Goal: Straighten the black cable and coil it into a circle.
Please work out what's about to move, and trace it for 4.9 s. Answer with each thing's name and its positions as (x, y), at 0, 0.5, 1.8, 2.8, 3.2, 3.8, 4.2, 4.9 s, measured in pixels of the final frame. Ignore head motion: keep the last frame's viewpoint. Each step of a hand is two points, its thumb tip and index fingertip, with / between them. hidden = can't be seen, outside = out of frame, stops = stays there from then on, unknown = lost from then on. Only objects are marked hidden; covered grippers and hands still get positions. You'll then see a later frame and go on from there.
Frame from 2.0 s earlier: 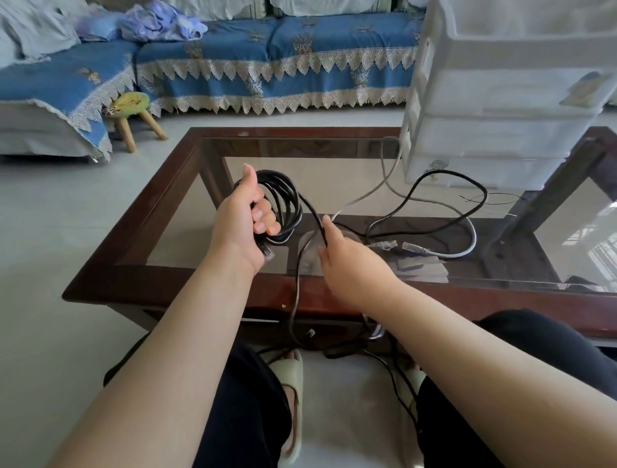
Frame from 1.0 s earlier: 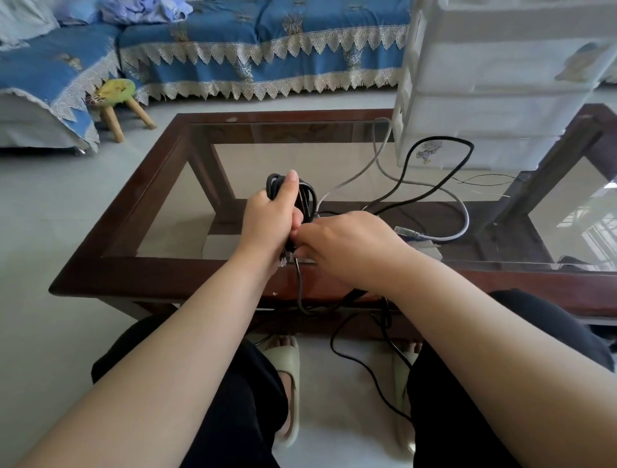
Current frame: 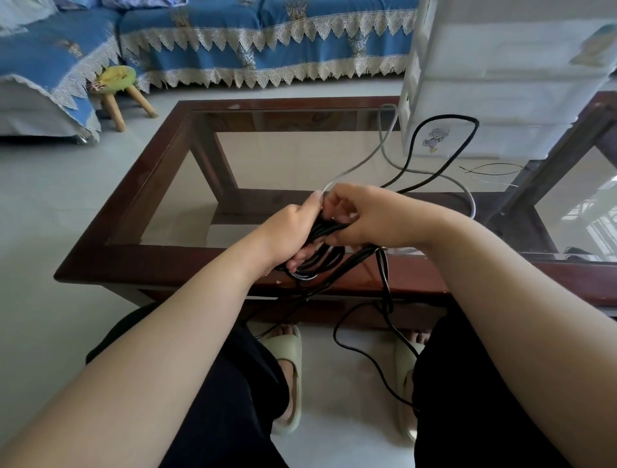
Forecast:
black cable: (321, 249) (328, 234) (300, 194) (243, 183) (253, 181) (316, 214) (329, 215) (310, 195)
left hand: (322, 191)/(317, 248) (362, 241)/(324, 248) (291, 148)/(277, 197) (204, 168)/(212, 177) (212, 149)/(236, 174) (307, 144)/(320, 232) (362, 227)/(354, 227) (263, 122)/(288, 189)
right hand: (322, 242)/(323, 218) (329, 217)/(346, 229) (359, 146)/(339, 175) (310, 253)/(305, 243) (302, 243)/(303, 241) (312, 194)/(329, 187) (320, 196)/(352, 209) (336, 200)/(351, 232)

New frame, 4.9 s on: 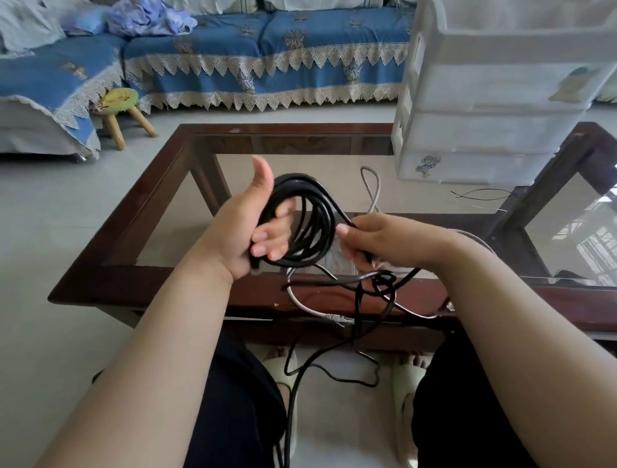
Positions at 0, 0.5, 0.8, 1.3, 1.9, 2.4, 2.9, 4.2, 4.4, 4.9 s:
black cable: (307, 222) (243, 191) (255, 195) (317, 207) (325, 236) (334, 229) (308, 222) (302, 216) (301, 211) (280, 207)
left hand: (262, 154)/(285, 216) (205, 180)/(207, 184) (190, 164)/(230, 186) (279, 161)/(315, 219) (321, 186)/(342, 248) (367, 223)/(324, 247) (279, 167)/(274, 218) (266, 166)/(278, 208) (257, 171)/(273, 205) (247, 163)/(258, 201)
right hand: (331, 226)/(347, 257) (323, 279)/(324, 268) (318, 270)/(315, 275) (319, 250)/(313, 264) (325, 210)/(353, 228) (344, 222)/(367, 237) (343, 279)/(324, 245) (333, 204)/(336, 223) (313, 236)/(328, 241) (375, 170)/(347, 233)

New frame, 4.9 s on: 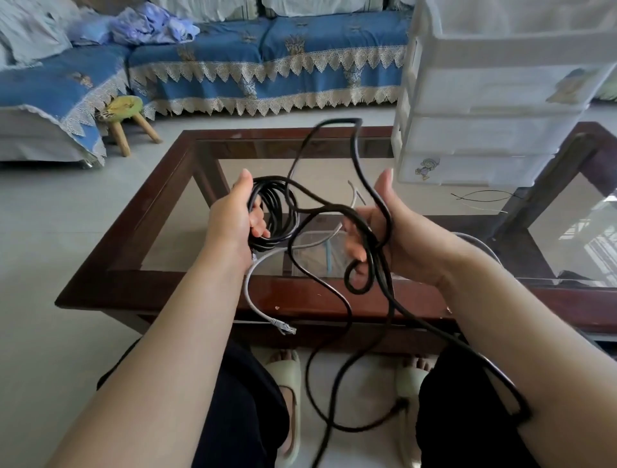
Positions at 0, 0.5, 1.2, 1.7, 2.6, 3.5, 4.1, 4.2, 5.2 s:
black cable: (280, 212) (275, 215) (279, 212) (302, 212) (284, 208) (289, 202) (272, 210) (277, 210) (257, 208)
left hand: (248, 169)/(259, 206) (237, 174)/(252, 208) (243, 167)/(262, 204) (261, 166)/(281, 206) (242, 171)/(259, 207) (274, 167)/(279, 198) (237, 171)/(254, 204) (242, 169)/(259, 205) (213, 171)/(239, 197)
right hand: (371, 175)/(346, 237) (400, 184)/(374, 203) (382, 203)/(378, 187) (317, 274)/(321, 279) (341, 232)/(333, 258) (313, 299)/(330, 293) (326, 275)/(322, 252) (328, 306)/(308, 291) (351, 230)/(369, 257)

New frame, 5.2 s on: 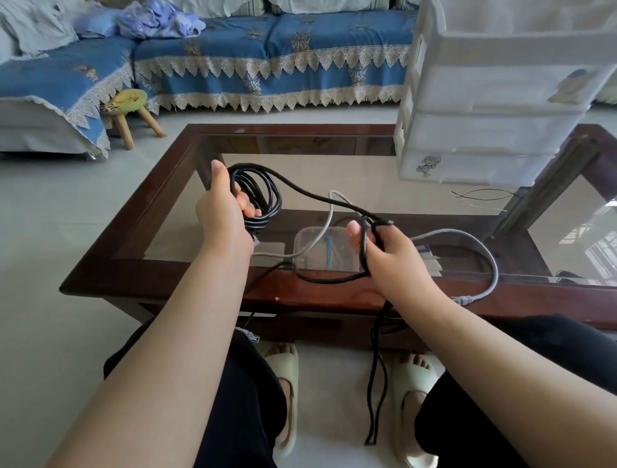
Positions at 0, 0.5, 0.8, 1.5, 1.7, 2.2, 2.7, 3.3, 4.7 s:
black cable: (260, 198) (257, 189) (309, 215) (304, 192) (265, 191) (303, 203) (349, 257) (337, 221) (293, 215)
left hand: (218, 161)/(243, 188) (213, 153)/(236, 184) (290, 171)/(288, 214) (254, 166)/(276, 188) (213, 180)/(239, 188) (277, 165)/(295, 201) (349, 193)/(353, 263) (292, 153)/(308, 210) (289, 169)/(276, 209)
right hand: (352, 221)/(369, 249) (370, 238)/(361, 236) (344, 235)/(350, 215) (327, 252)/(325, 257) (319, 272)/(314, 250) (321, 256)/(308, 254) (328, 223)/(362, 207) (364, 163)/(332, 218) (462, 203)/(438, 220)

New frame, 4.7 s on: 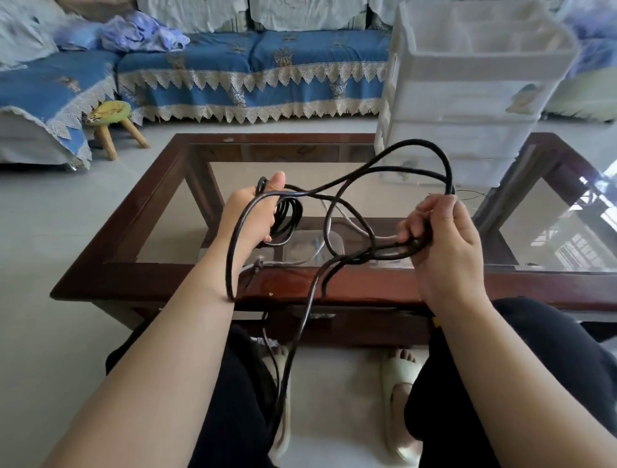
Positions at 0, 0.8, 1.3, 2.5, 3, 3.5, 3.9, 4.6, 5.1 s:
black cable: (287, 212) (313, 243) (292, 236) (313, 234) (332, 236) (280, 216) (319, 228) (331, 261) (342, 248)
left hand: (282, 171)/(270, 208) (315, 197)/(295, 231) (268, 179)/(280, 221) (296, 188)/(286, 227) (307, 186)/(317, 232) (237, 189)/(261, 210) (313, 203)/(312, 231) (333, 199)/(330, 246) (330, 205)/(333, 228)
right hand: (436, 197)/(417, 212) (377, 183)/(368, 203) (331, 305)/(360, 353) (348, 225)/(345, 249) (360, 213)/(360, 247) (312, 286)/(310, 266) (319, 276)/(321, 271) (326, 239)/(329, 225) (325, 206)/(330, 198)

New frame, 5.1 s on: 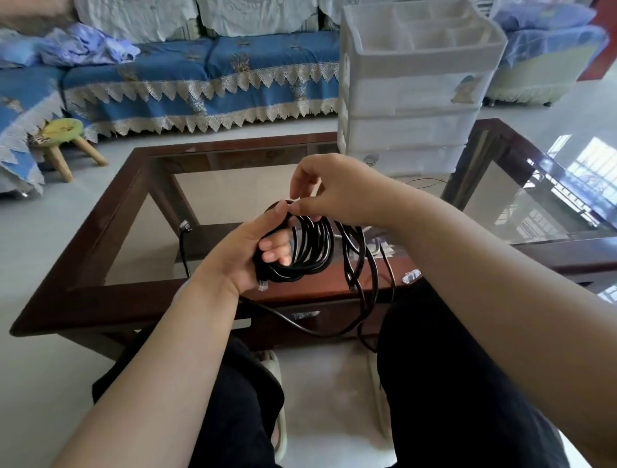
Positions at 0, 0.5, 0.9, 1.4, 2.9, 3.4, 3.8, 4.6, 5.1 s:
black cable: (308, 243) (314, 242) (308, 232) (307, 243) (269, 218) (280, 215) (285, 226) (220, 221) (243, 226)
left hand: (291, 203)/(298, 225) (306, 218)/(288, 246) (294, 206)/(291, 224) (306, 222)/(311, 226) (255, 198)/(241, 224) (259, 195)/(248, 221) (267, 202)/(255, 228) (199, 201)/(198, 216) (230, 199)/(222, 223)
right hand: (288, 205)/(292, 196) (310, 240)/(297, 216) (309, 242)/(292, 237) (308, 234)/(310, 241) (363, 224)/(387, 222) (301, 275)/(312, 279) (352, 228)/(349, 238) (365, 249)/(343, 264) (374, 214)/(360, 223)

